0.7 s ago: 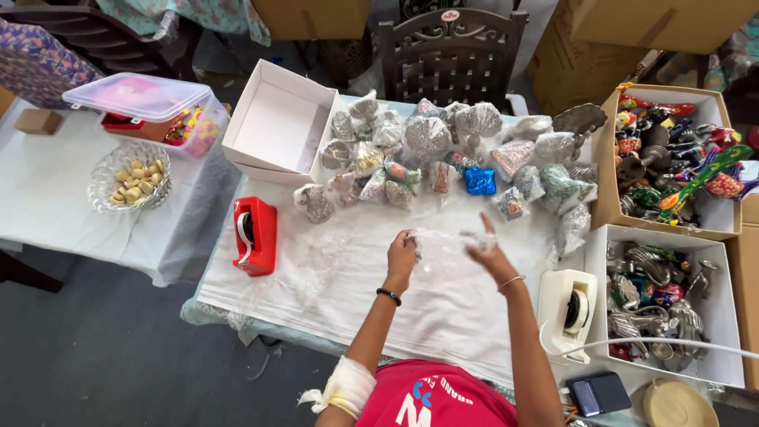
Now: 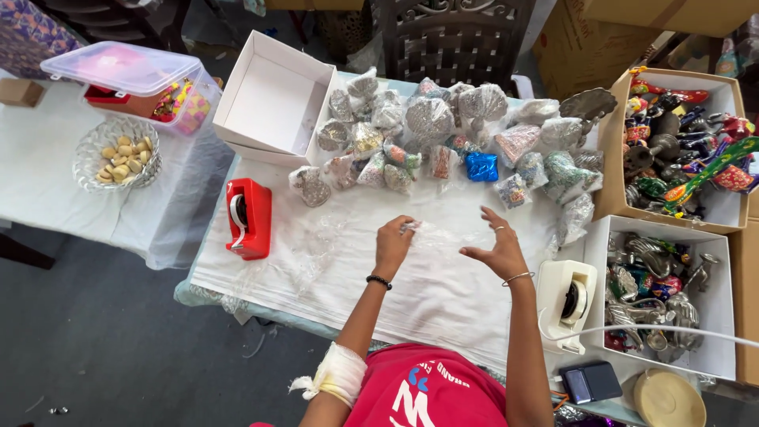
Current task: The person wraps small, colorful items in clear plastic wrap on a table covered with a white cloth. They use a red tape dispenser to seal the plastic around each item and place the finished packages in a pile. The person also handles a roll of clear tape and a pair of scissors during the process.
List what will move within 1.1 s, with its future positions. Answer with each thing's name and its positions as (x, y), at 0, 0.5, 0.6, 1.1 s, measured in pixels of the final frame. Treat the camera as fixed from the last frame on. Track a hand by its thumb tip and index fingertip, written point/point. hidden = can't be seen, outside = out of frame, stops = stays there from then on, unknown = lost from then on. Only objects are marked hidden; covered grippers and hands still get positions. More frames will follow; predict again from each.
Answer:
small clear plastic bag: (438, 241) (453, 245) (455, 246) (450, 228)
left hand: (414, 227)/(412, 221) (434, 249)/(430, 241) (431, 247)/(431, 242) (435, 233)/(431, 233)
right hand: (459, 252)/(481, 211) (472, 231)/(474, 225) (478, 230)/(481, 225) (465, 231)/(476, 226)

